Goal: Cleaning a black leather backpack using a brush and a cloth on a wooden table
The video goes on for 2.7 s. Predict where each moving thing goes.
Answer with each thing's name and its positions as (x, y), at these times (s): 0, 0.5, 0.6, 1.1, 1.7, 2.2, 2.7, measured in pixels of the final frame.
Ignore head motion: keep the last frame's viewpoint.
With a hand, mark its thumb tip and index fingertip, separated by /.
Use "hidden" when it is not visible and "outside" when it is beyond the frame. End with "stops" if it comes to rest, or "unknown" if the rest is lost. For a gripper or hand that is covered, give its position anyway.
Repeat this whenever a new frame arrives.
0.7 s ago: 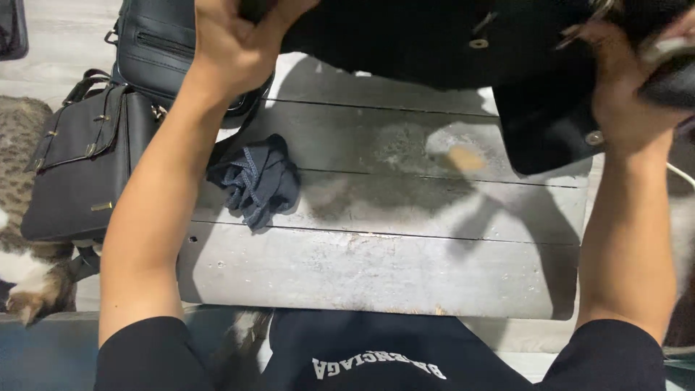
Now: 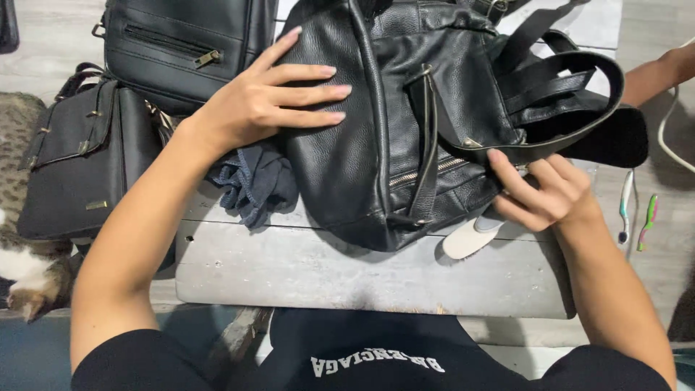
black leather backpack: (429, 119) (429, 120) (429, 121) (417, 121) (411, 113) (413, 118) (414, 109)
white brush with black bristles: (476, 236) (494, 244) (557, 251) (436, 86) (635, 95) (579, 235) (510, 260)
left hand: (311, 100)/(340, 113) (309, 98)/(398, 111) (339, 107)/(384, 123) (339, 133)/(316, 156) (317, 151)/(337, 140) (391, 151)/(393, 101) (460, 207)/(448, 184)
right hand: (504, 189)/(514, 199) (528, 209)/(521, 209) (523, 201)/(538, 216) (424, 127)/(455, 118) (495, 118)/(535, 139) (488, 235)/(517, 253) (453, 259)/(481, 262)

